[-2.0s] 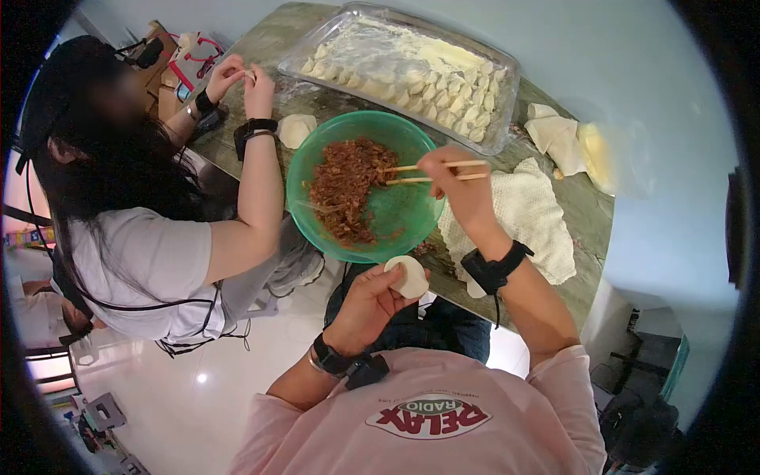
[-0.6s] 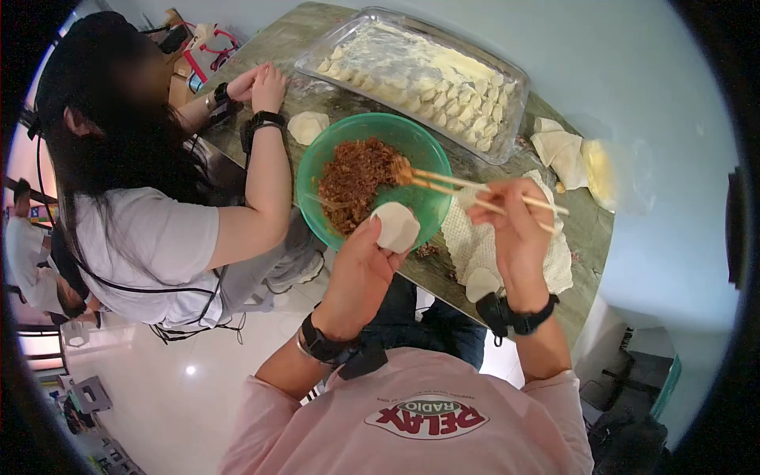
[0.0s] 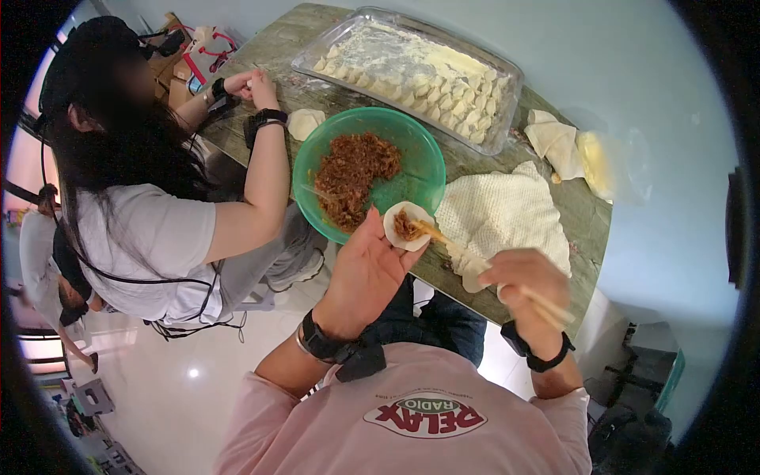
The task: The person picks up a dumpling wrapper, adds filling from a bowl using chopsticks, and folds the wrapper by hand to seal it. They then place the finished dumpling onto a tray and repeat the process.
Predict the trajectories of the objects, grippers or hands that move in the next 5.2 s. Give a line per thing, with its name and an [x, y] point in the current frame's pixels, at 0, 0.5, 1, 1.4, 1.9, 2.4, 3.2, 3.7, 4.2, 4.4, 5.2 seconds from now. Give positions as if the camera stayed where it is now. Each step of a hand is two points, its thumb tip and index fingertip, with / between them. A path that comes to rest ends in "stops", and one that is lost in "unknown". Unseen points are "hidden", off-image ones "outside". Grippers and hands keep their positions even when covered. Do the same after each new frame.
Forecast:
pair of wooden chopsticks: [489, 271] [512, 251] [503, 253] [495, 206] [424, 158] [445, 150] [507, 254] [512, 265] [504, 246] [488, 207] [401, 216]
round white dumpling wrapper: [407, 226] [421, 262] [430, 269] [408, 253] [385, 252] [384, 248] [417, 255] [434, 270] [427, 265] [412, 260] [381, 255]
left hand: [367, 207]/[410, 204] [391, 232]/[429, 235] [404, 239]/[441, 247] [383, 234]/[417, 232] [362, 234]/[394, 230] [363, 234]/[393, 228] [389, 233]/[425, 230] [415, 253]/[444, 247] [409, 248]/[439, 245] [391, 244]/[420, 238] [393, 295]/[384, 229]
right hand: [487, 299]/[490, 277] [556, 226]/[536, 242] [537, 226]/[518, 241] [526, 187]/[507, 194] [421, 144]/[418, 148] [460, 135]/[449, 139] [541, 242]/[519, 249] [549, 239]/[530, 249] [539, 223]/[521, 235] [516, 194]/[495, 198] [421, 210]/[400, 200]

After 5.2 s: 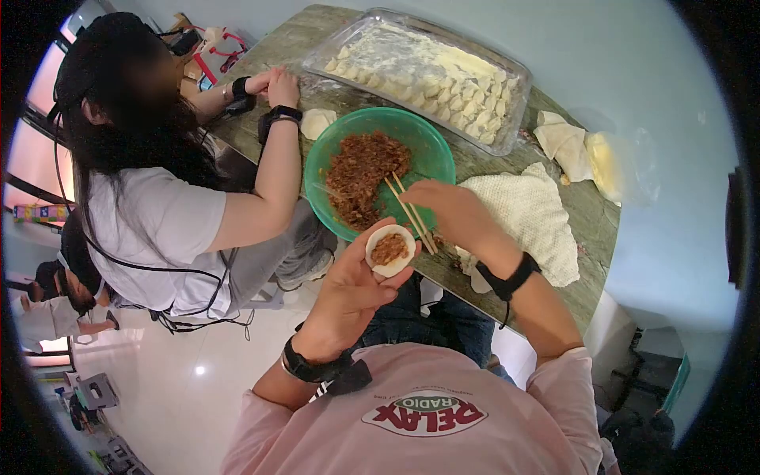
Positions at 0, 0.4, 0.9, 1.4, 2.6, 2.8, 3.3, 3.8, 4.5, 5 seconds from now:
round white dumpling wrapper: [389, 249] [437, 256] [470, 274] [481, 280] [489, 285] [491, 285] [487, 294] [480, 294] [483, 277] [482, 291]
left hand: [401, 289]/[393, 225] [440, 270]/[445, 236] [479, 285]/[482, 257] [490, 288]/[496, 268] [487, 284]/[490, 272] [488, 286]/[491, 276] [512, 309]/[511, 246] [491, 269]/[502, 265] [471, 249]/[506, 264] [489, 265]/[505, 278]
right hand: [430, 207]/[410, 197] [463, 274]/[462, 237] [490, 286]/[495, 261] [504, 288]/[511, 273] [510, 285]/[513, 275] [510, 288]/[513, 277] [510, 288]/[509, 280] [503, 289]/[496, 279] [511, 260]/[487, 255] [498, 269]/[477, 271]

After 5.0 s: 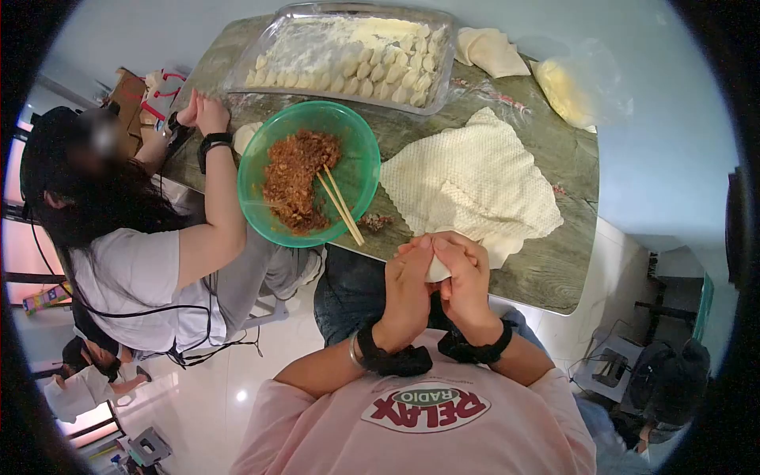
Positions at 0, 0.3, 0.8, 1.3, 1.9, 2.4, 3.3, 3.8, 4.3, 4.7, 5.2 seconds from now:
round white dumpling wrapper: [436, 266] [433, 269] [459, 255] [450, 46] [391, 29] [394, 36] [406, 44] stops
round white dumpling wrapper: hidden hidden hidden [448, 245] [448, 245] [448, 245] [448, 245] [451, 244] [474, 258] [431, 253] [384, 262]
left hand: [426, 240]/[451, 249] [423, 242]/[445, 254] [471, 275]/[468, 214] [420, 249]/[419, 221] [423, 245]/[417, 216] [422, 243]/[414, 213] [419, 242]/[414, 215] [448, 248]/[445, 222] [465, 269]/[473, 255] [422, 241]/[443, 232] [375, 253]/[389, 243]
right hand: [440, 241]/[419, 247] [437, 246]/[423, 246] [451, 268]/[438, 244] [448, 53]/[438, 45] [387, 35]/[391, 30] [397, 35]/[395, 35] [515, 203]/[515, 201] [492, 258]/[493, 251] [506, 255]/[478, 250] [458, 243]/[444, 228] [347, 235]/[329, 226]

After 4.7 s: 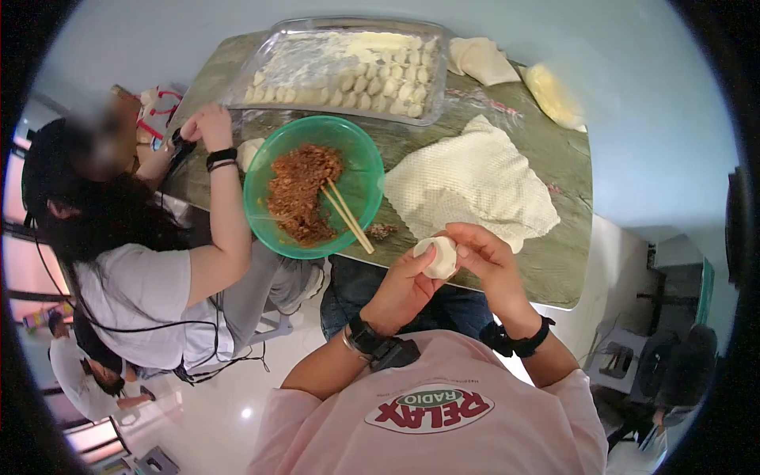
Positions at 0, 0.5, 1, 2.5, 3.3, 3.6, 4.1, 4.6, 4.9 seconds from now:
pair of wooden chopsticks: [348, 216] [346, 214] [376, 157] [375, 143] [400, 208] [420, 206] [421, 223] [453, 217] [457, 219]
round white dumpling wrapper: [436, 258] [391, 269] [382, 269] [322, 225] [339, 208] [346, 211] [355, 213] [365, 222] [373, 226]
left hand: [428, 245]/[447, 237] [382, 260]/[395, 250] [372, 262]/[388, 252] [292, 219]/[318, 205] [294, 206]/[332, 188] [301, 207]/[340, 191] [307, 208]/[347, 192] [319, 213]/[359, 198] [328, 214]/[369, 203]
right hand: [462, 245]/[448, 232] [355, 244]/[338, 236] [364, 146]/[366, 153] [381, 130]/[370, 135] [370, 206]/[370, 212] [399, 197]/[397, 202] [408, 240]/[410, 226] [466, 217]/[453, 217] [487, 202]/[466, 213]

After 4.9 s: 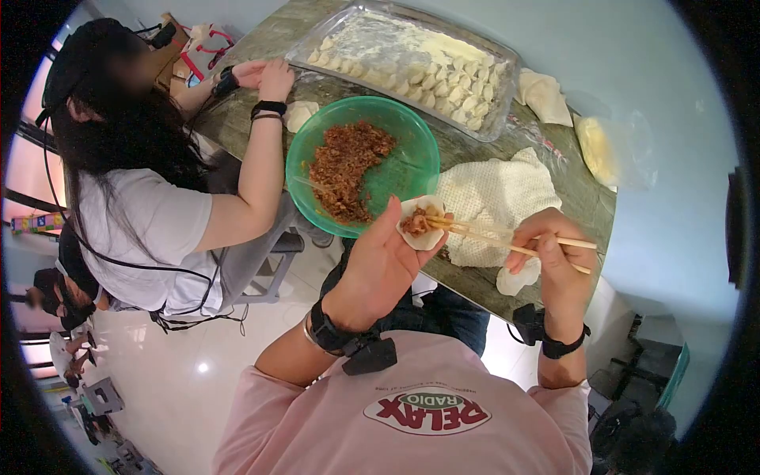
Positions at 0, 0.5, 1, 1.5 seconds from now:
round white dumpling wrapper: [422, 222] [427, 237] [436, 250] [439, 266]
left hand: [388, 197]/[428, 199] [403, 209]/[442, 213] [415, 222]/[450, 221] [421, 236]/[456, 241]
right hand: [558, 232]/[527, 235] [570, 208]/[546, 221] [556, 225]/[534, 237] [563, 223]/[540, 237]

